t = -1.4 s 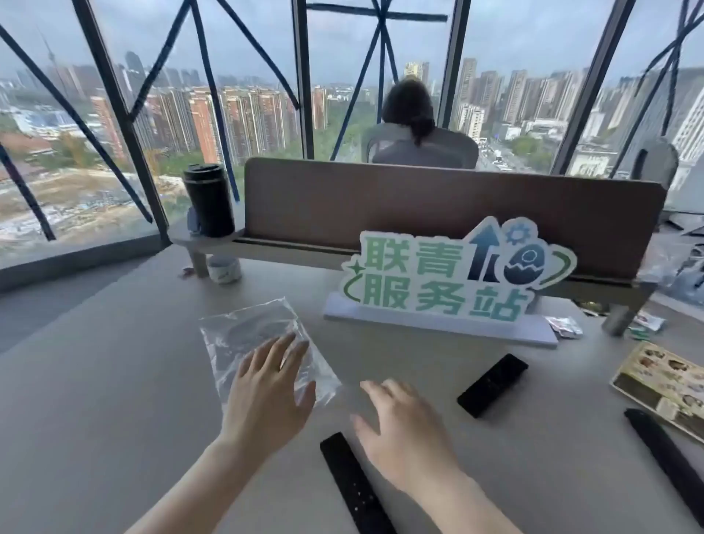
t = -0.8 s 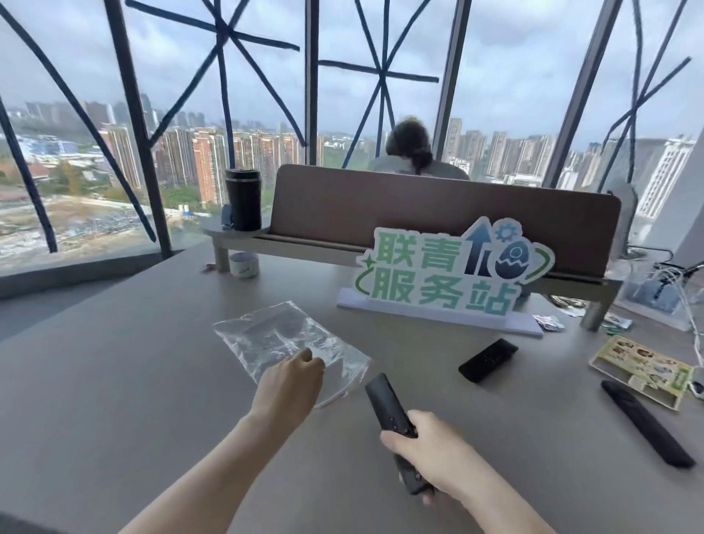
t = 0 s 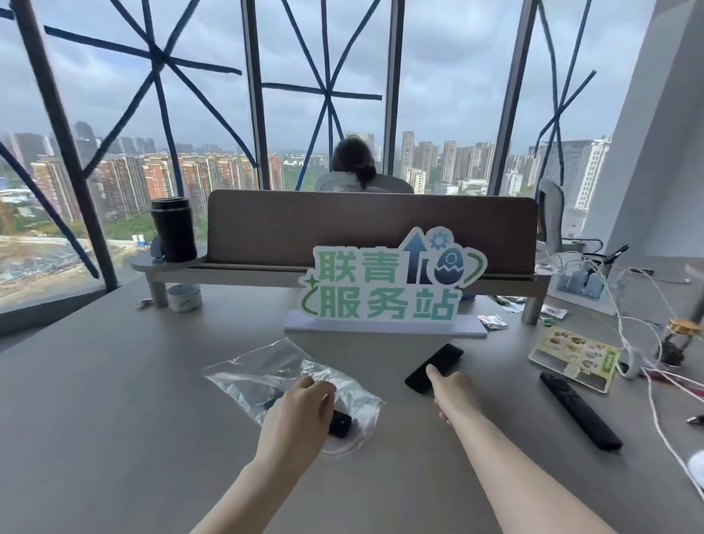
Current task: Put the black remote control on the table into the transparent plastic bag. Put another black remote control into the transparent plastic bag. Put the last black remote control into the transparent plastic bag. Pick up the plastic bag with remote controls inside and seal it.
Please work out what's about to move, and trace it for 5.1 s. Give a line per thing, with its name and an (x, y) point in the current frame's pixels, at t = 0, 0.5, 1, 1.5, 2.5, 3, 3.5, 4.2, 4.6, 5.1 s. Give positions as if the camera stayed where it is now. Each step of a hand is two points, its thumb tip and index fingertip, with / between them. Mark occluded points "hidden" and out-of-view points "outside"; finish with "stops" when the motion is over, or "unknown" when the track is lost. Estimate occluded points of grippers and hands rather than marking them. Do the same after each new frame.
transparent zip plastic bag: (292, 391) (294, 393) (292, 391) (299, 409) (343, 431) (320, 431) (321, 436) (382, 381) (406, 421) (418, 435)
black remote control: (313, 416) (313, 416) (313, 416) (313, 416) (313, 416) (313, 416) (313, 416) (423, 412) (444, 451) (457, 456)
short black remote control: (433, 368) (432, 363) (430, 360) (400, 435) hidden hidden hidden (352, 452) (374, 484) (366, 488)
long rounded black remote control: (580, 411) (580, 411) (580, 411) (580, 411) (557, 424) (366, 432) (374, 432) (389, 432) (412, 476) (407, 503)
left hand: (328, 394)/(334, 398) (331, 400)/(332, 411) (326, 388)/(332, 395) (359, 386)/(365, 396) (411, 397)/(417, 402) (393, 410)/(400, 408) (373, 460)/(372, 456) (311, 273)/(312, 266) (319, 315)/(321, 317) (402, 305)/(408, 311)
right hand: (430, 365)/(434, 396) (429, 370)/(446, 377) (431, 382)/(443, 354) (414, 430)/(405, 442) (563, 436)/(573, 445) (396, 452)/(390, 465) (422, 438)/(416, 446) (461, 267)/(452, 264) (487, 291)/(484, 308) (413, 308)/(419, 304)

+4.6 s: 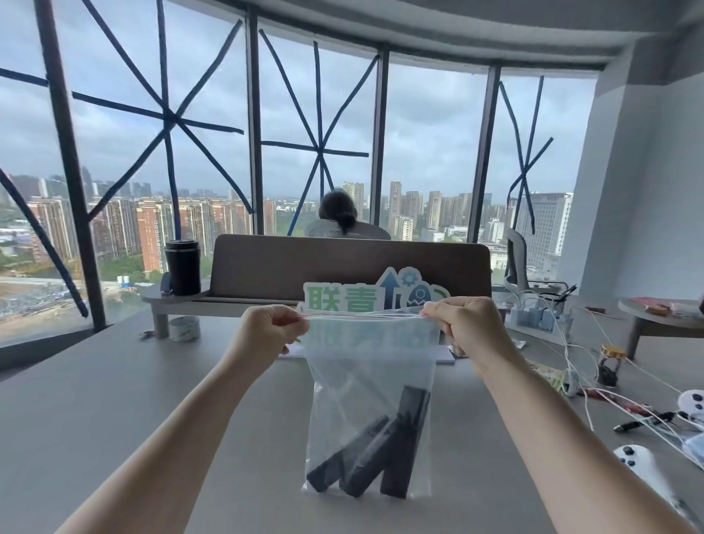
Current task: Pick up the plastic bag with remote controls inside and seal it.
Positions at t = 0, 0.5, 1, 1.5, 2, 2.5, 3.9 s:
transparent zip plastic bag: (368, 402) (373, 403) (371, 405) (361, 397) (352, 393) (306, 367) (200, 374)
black remote control: (405, 443) (412, 442) (395, 459) (393, 445) (381, 439) (327, 425) hidden
short black remote control: (345, 455) (338, 448) (323, 438) (312, 447) (310, 447) (257, 427) hidden
long rounded black remote control: (376, 456) (370, 467) (345, 467) (341, 464) (333, 463) (285, 440) hidden
left hand: (307, 327)/(309, 327) (365, 316)/(369, 319) (364, 312)/(369, 316) (360, 305)/(363, 310) (341, 299)/(351, 305) (276, 277)/(283, 277) (133, 390)/(139, 389)
right hand: (426, 308)/(424, 321) (371, 317)/(377, 316) (371, 311)/(374, 321) (367, 302)/(370, 311) (370, 305)/(372, 315) (382, 323)/(386, 337) (225, 400)/(224, 407)

